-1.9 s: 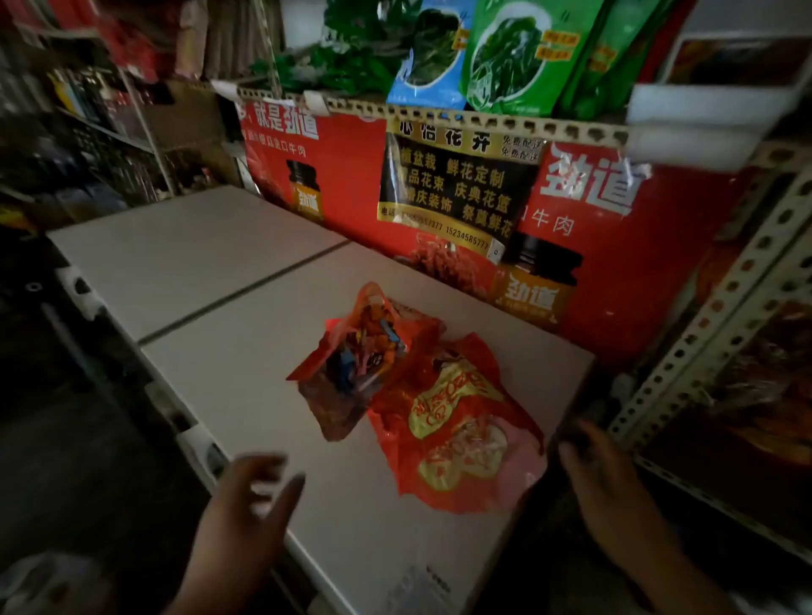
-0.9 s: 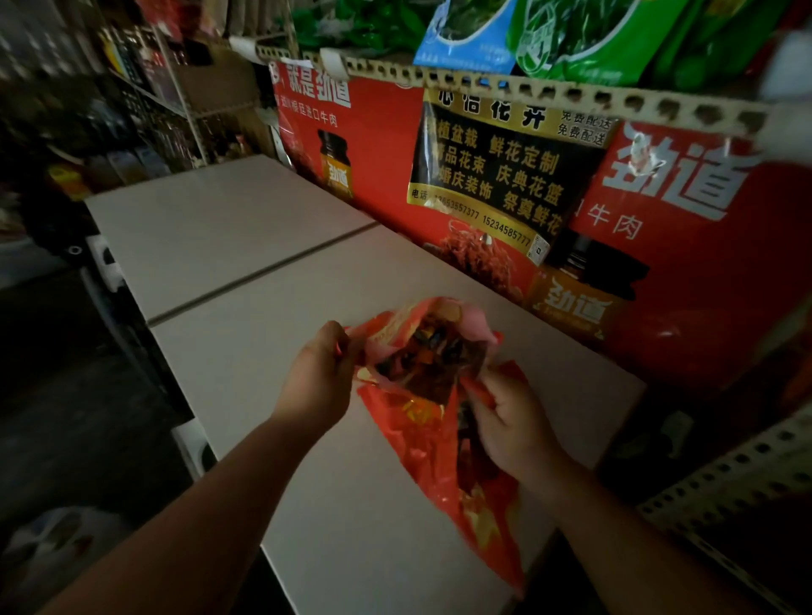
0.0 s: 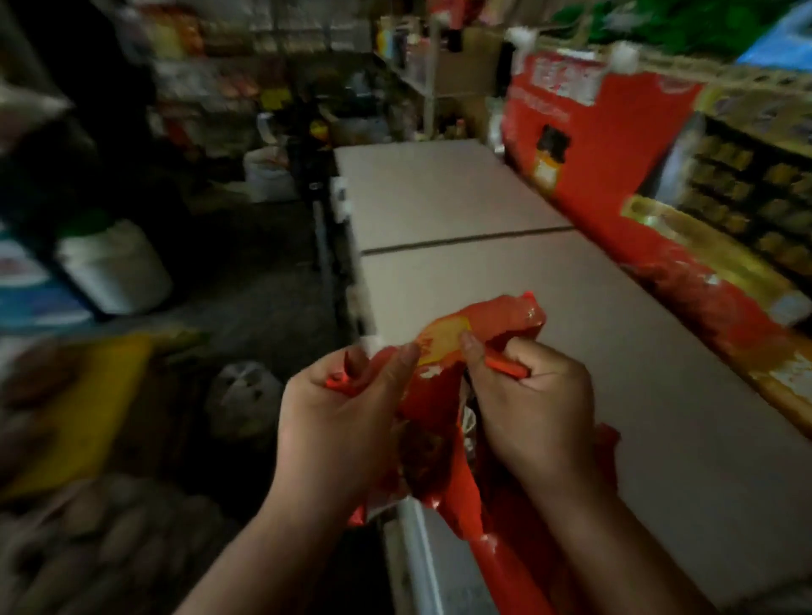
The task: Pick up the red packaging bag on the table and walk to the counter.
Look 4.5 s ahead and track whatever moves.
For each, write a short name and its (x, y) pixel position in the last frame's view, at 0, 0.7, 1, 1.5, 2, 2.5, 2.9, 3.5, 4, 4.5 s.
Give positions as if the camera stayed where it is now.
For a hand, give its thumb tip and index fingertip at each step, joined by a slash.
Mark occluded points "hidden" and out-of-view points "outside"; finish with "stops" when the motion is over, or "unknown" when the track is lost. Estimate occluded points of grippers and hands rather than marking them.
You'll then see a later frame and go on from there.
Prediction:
red plastic candy bag: (514, 520) outside hidden hidden hidden hidden hidden hidden hidden hidden
right hand: (463, 343)/(516, 404) outside unknown

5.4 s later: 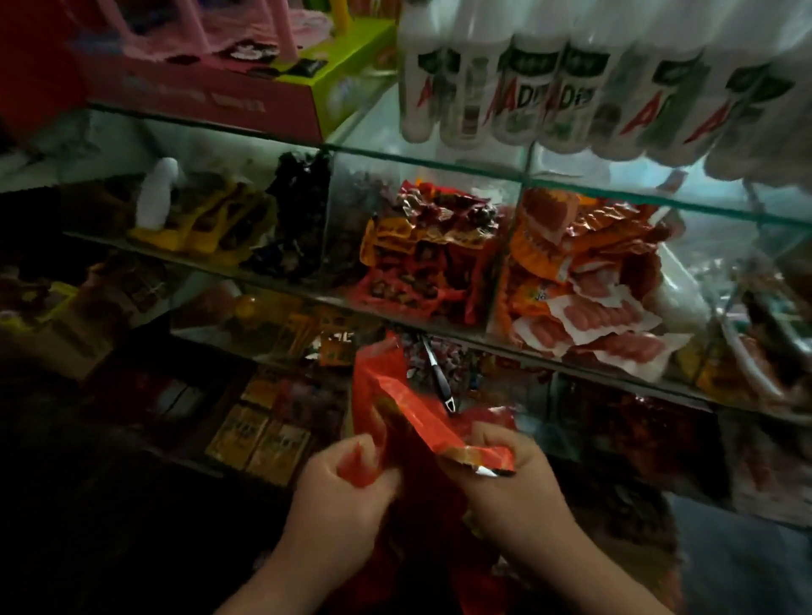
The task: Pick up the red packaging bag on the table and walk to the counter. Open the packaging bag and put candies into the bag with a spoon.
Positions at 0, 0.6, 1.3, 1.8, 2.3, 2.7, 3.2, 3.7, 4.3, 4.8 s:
red plastic candy bag: (383, 476) (391, 434) (399, 481) (410, 486) (420, 491) (405, 482) (414, 464) (372, 468) (383, 451) (383, 451)
red plastic candy bag: (447, 501) (435, 482) (463, 500) (471, 484) (489, 497) (470, 484) (470, 490) (424, 479) (438, 488) (476, 517)
left hand: (399, 473)/(368, 487) (420, 484)/(392, 489) (394, 469)/(401, 471) (410, 484)/(411, 472) (420, 492)/(424, 476) (400, 471)/(410, 465) (439, 532)/(452, 512) (366, 494)/(352, 499) (430, 478)/(420, 469) (473, 471)/(452, 482)
right hand: (429, 448)/(460, 485) (427, 454)/(442, 470) (480, 491)/(470, 496) (453, 516)/(455, 519) (496, 522)/(497, 510) (494, 523)/(519, 535) (420, 492)/(431, 475) (424, 482)/(436, 441) (463, 520)/(462, 522) (490, 574)/(516, 613)

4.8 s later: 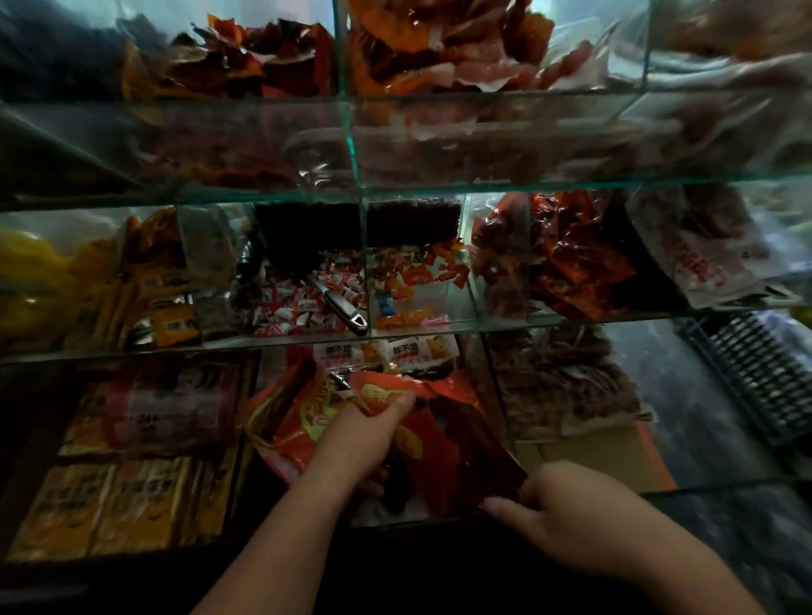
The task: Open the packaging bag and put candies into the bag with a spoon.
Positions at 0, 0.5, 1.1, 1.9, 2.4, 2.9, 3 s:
red plastic candy bag: (298, 425) (298, 425) (298, 425) (287, 444) (289, 450) (311, 418) (320, 410)
red plastic candy bag: (438, 441) (442, 430) (471, 429) (440, 419) stops
left hand: (415, 387)/(394, 419) (376, 431)/(368, 464) (438, 453)/(447, 471) (267, 474)/(291, 457) (223, 495)/(233, 499) (302, 427)/(293, 432) (309, 410)/(306, 409)
right hand: (483, 500)/(532, 535) (493, 409)/(492, 345) (541, 430)/(536, 409) (319, 418)/(311, 427) (348, 413)/(346, 412) (333, 365)/(361, 377) (321, 315)/(340, 298)

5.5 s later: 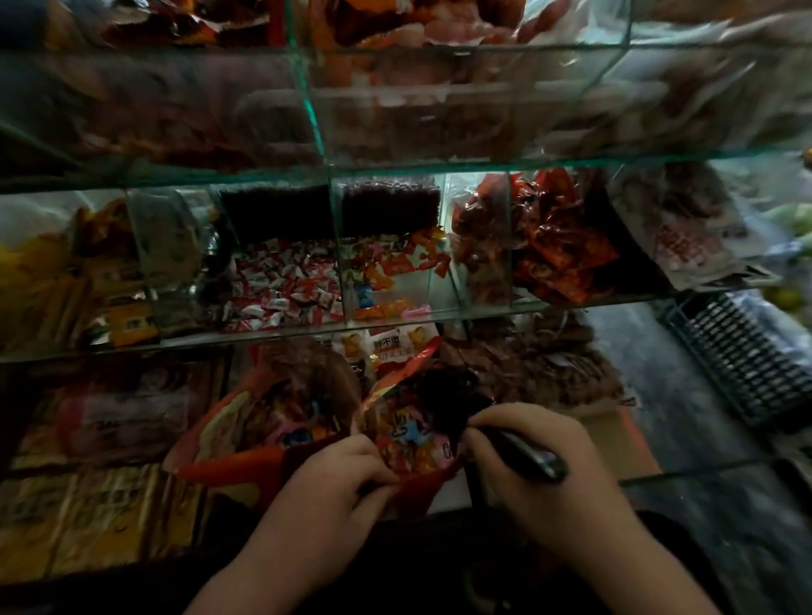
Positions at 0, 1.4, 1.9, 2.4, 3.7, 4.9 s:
red plastic candy bag: (419, 425) (406, 404) (429, 420) stops
metal ladle with black handle: (501, 441) (491, 424) (543, 431) (564, 463) (566, 338) (586, 418)
scoop of orange and blue wrapped candies: hidden (378, 410) (392, 409) (391, 420) (420, 276) (406, 304)
left hand: (400, 488)/(406, 487) (365, 442)/(376, 418) (378, 395)/(382, 392) (395, 420)/(390, 379) (413, 276)/(399, 262) (397, 423)/(402, 412)
right hand: (467, 443)/(467, 437) (476, 377)/(475, 390) (535, 394)/(523, 420) (567, 429)/(561, 455) (555, 310)/(564, 311) (592, 399)/(600, 421)

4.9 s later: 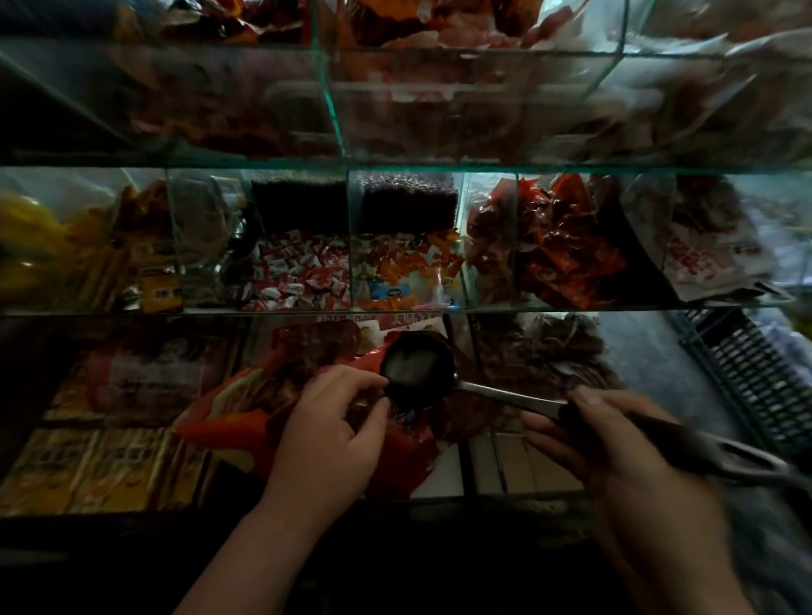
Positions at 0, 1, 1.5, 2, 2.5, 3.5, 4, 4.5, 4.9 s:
red plastic candy bag: (409, 429) (377, 419) (378, 422) (409, 420) (409, 420) (409, 420) (409, 420) (381, 428) (388, 417)
metal ladle with black handle: (571, 413) (444, 420) (453, 430) (514, 432) (567, 430) (493, 297) (515, 356) (541, 425) (428, 422)
scoop of orange wrapped candies: hidden hidden hidden (392, 409) (413, 380) (423, 275) hidden hidden hidden
left hand: (388, 400)/(392, 389) (363, 445)/(350, 404) (350, 443)/(333, 393) (390, 425)/(391, 392) (419, 387)/(391, 354) (392, 292)/(380, 254) (351, 386)/(353, 375) (371, 475)/(385, 443) (373, 459)/(373, 450)
right hand: (573, 391)/(574, 406) (418, 405)/(409, 408) (421, 432)/(418, 426) (499, 413)/(494, 417) (534, 400)/(541, 417) (482, 311)/(478, 288) unknown

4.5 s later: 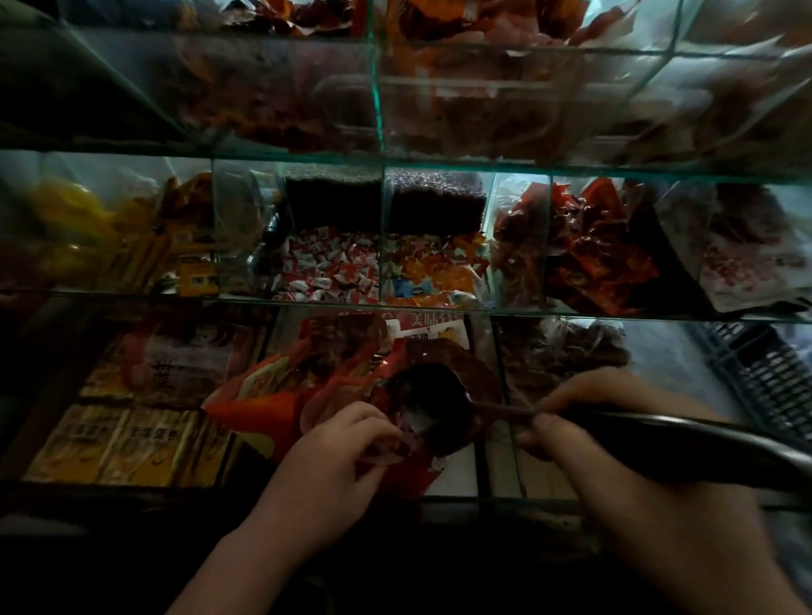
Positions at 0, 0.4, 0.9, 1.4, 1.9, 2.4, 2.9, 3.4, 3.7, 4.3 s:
red plastic candy bag: (406, 418) (414, 407) (389, 413) (394, 419) (402, 428) (430, 419) stops
metal ladle with black handle: (571, 422) (450, 418) (456, 413) (433, 435) (477, 438) (543, 432) (619, 422) (665, 348) (562, 284) (601, 321)
scoop of pink and yellow wrapped candies: hidden hidden hidden hidden (374, 435) (402, 420) (441, 377) (468, 307) (466, 240) hidden
left hand: (392, 465)/(408, 434) (396, 449)/(397, 439) (361, 426)/(362, 398) (336, 417)/(345, 386) (333, 418)/(355, 404) (381, 421)/(387, 399) (442, 382)/(424, 356) (468, 308)/(459, 286) (455, 255)/(437, 222) (420, 320)/(422, 299)
right hand: (531, 424)/(532, 451) (429, 422)/(426, 413) (429, 399)/(428, 413) (408, 423)/(409, 431) (444, 408)/(444, 410) (529, 398)/(523, 412) (572, 399)/(593, 410) (624, 320)/(643, 329) (543, 269)/(539, 269) (581, 286)/(571, 296)

